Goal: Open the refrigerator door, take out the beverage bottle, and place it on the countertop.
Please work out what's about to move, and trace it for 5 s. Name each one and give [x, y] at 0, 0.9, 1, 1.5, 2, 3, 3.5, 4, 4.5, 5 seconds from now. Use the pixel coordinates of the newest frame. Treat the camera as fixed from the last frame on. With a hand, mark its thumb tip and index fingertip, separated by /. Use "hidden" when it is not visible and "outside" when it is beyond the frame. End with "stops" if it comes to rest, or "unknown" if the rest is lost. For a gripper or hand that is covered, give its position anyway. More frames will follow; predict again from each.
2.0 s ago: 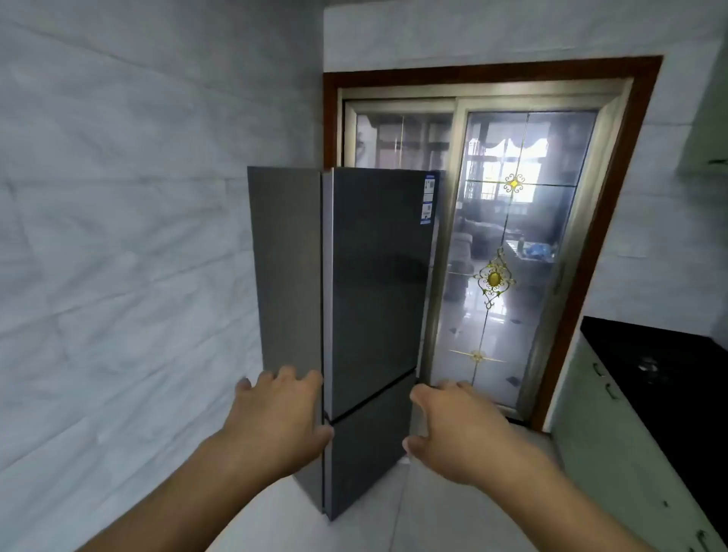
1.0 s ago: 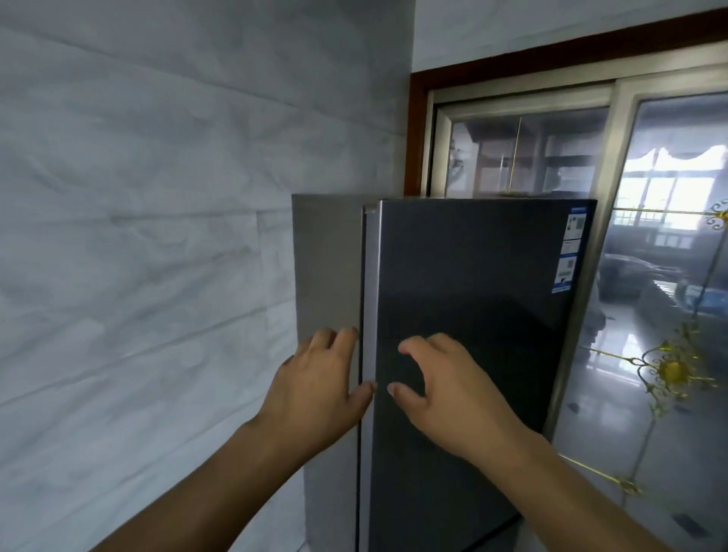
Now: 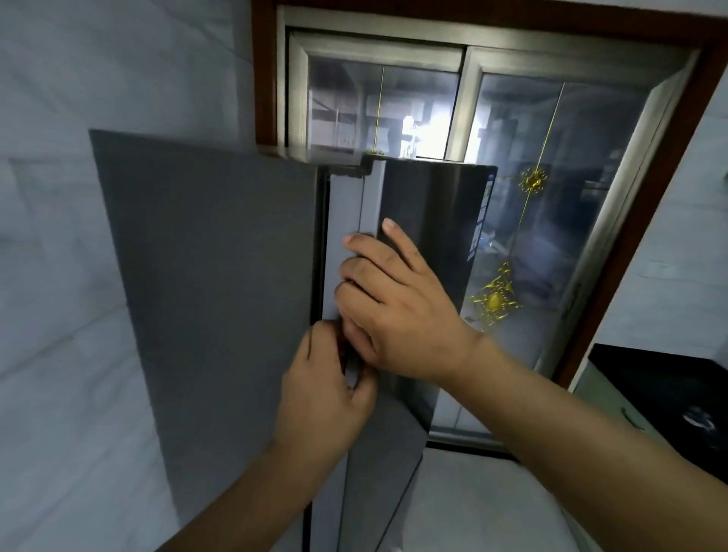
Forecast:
dark grey upper refrigerator door: [415, 359] [500, 395] [518, 392] [573, 378] [582, 341] [593, 329] stops
blue-labelled beverage bottle: hidden [354, 278] [354, 278] [354, 278] [354, 278] [356, 279] [353, 279] [417, 269] [480, 282] [612, 331]
light blue bottle cap: hidden [363, 241] [363, 241] [363, 241] [363, 241] [341, 244] [341, 245] [403, 221] [474, 221] [579, 244]
left hand: [367, 361]/[353, 346] [620, 423]/[576, 367] [671, 433]/[624, 369] outside/[676, 352] [535, 285]/[517, 279] [362, 297]/[331, 283] [365, 298]/[343, 279] [428, 288]/[408, 269] [486, 310]/[469, 283] [622, 371]/[597, 336]
right hand: [347, 296]/[350, 295] [675, 380]/[677, 360] [716, 391]/[717, 363] outside [593, 295]/[597, 281] [500, 276]/[503, 275] [499, 265]/[510, 270] [502, 271]/[511, 273] [543, 281]/[540, 275] [639, 371]/[615, 378]

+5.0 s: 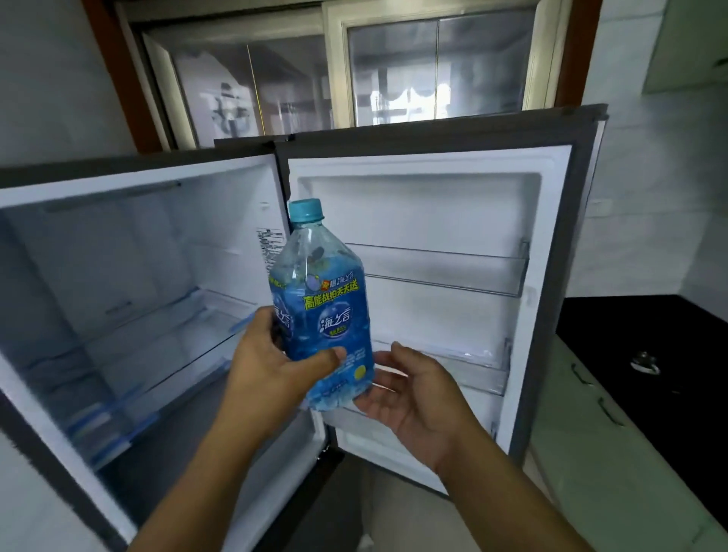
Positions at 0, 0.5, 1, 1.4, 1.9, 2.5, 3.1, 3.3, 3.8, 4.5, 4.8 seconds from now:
blue-labelled beverage bottle: [321, 311] [372, 408] outside hidden hidden hidden hidden hidden hidden hidden hidden
light blue bottle cap: [305, 211] [371, 288] outside hidden hidden hidden hidden hidden hidden hidden hidden
left hand: [339, 355]/[307, 318] [385, 489]/[362, 421] outside unknown
right hand: [386, 348]/[365, 360] [459, 467]/[401, 486] outside unknown

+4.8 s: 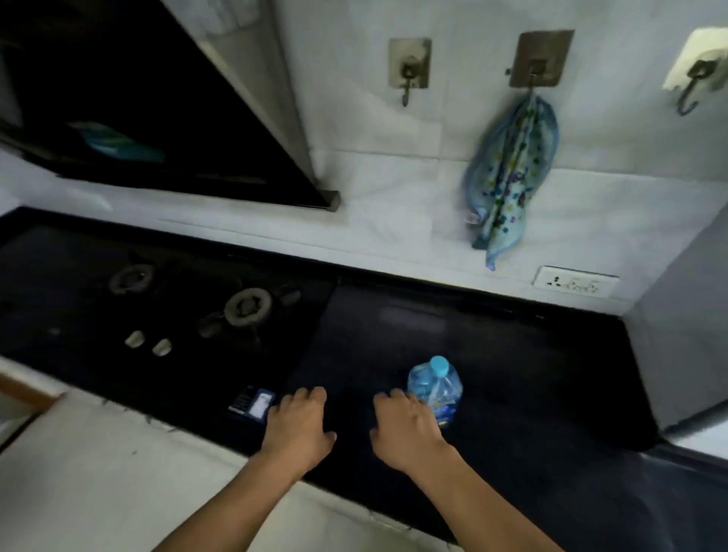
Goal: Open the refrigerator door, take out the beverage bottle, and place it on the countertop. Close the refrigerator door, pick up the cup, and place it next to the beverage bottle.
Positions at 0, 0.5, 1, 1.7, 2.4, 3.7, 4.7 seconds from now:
left hand: [336, 430]/[322, 397] [11, 538]/outside outside outside outside unknown
right hand: [376, 423]/[381, 403] [77, 499]/[95, 458] outside outside outside unknown

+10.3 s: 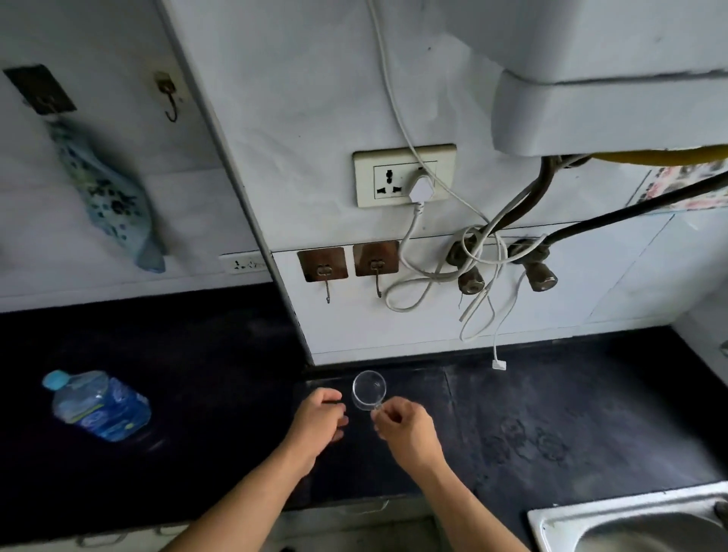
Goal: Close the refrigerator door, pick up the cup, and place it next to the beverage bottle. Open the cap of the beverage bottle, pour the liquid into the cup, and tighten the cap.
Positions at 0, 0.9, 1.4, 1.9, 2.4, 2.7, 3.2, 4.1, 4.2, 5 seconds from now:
blue-labelled beverage bottle: [100, 406] [100, 406] [100, 406] [100, 406] [99, 406] [99, 401] [15, 384] outside outside outside
light blue bottle cap: [56, 380] [56, 380] [56, 380] [56, 380] [56, 380] [54, 378] outside hidden hidden hidden
small clear cup with handle: [369, 390] [91, 463] [88, 473] [94, 469] [77, 465] [76, 471] stops
left hand: [340, 410]/[345, 400] [79, 489]/[89, 472] [84, 495]/[88, 480] [93, 491]/[105, 473] [87, 441]/[76, 402] [102, 430]/[89, 399] [22, 413]/[10, 387] outside outside outside
right hand: [376, 411]/[383, 430] [91, 492]/[95, 502] [95, 494]/[95, 506] [105, 490]/[103, 497] [95, 495]/[122, 482] [100, 487]/[113, 487] outside outside outside outside

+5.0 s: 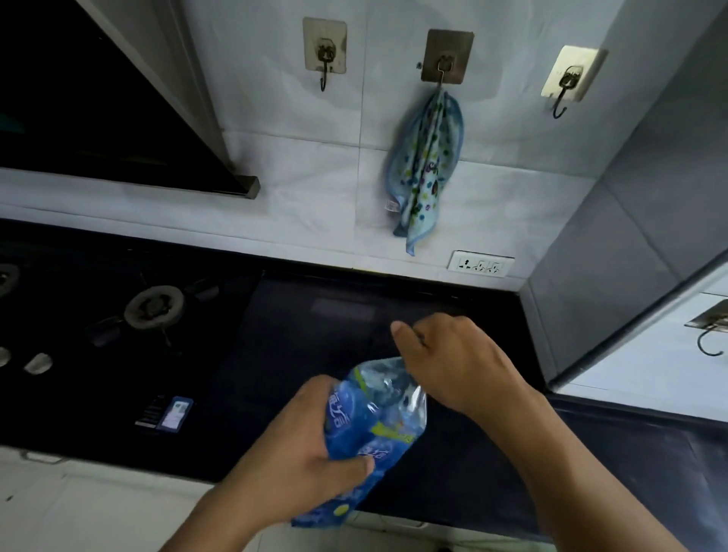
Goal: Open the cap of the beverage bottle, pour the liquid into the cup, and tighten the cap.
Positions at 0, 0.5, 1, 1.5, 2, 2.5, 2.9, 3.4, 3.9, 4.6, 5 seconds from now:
blue-labelled beverage bottle: [364, 438] [363, 441] [354, 435] [329, 446] [325, 458] [321, 463] [317, 464] [317, 466] [318, 466] [316, 469] [316, 473]
light blue bottle cap: hidden [411, 337] [405, 364] [424, 358] [426, 435] [429, 447] stops
left hand: [369, 463]/[359, 402] [366, 463]/[364, 392] [358, 471]/[350, 396] [330, 479]/[323, 428] [323, 488]/[315, 452] [315, 491]/[312, 454] [310, 492]/[307, 453] [311, 492]/[308, 451] [313, 491]/[309, 449] [311, 495]/[307, 453] [313, 499]/[307, 458]
right hand: [397, 315]/[429, 357] [388, 329]/[413, 358] [378, 359]/[390, 365] [408, 363]/[413, 360] [417, 439]/[420, 436] [424, 451]/[424, 448] [423, 448]/[423, 445] [417, 450]/[418, 446] [421, 450]/[420, 447] stops

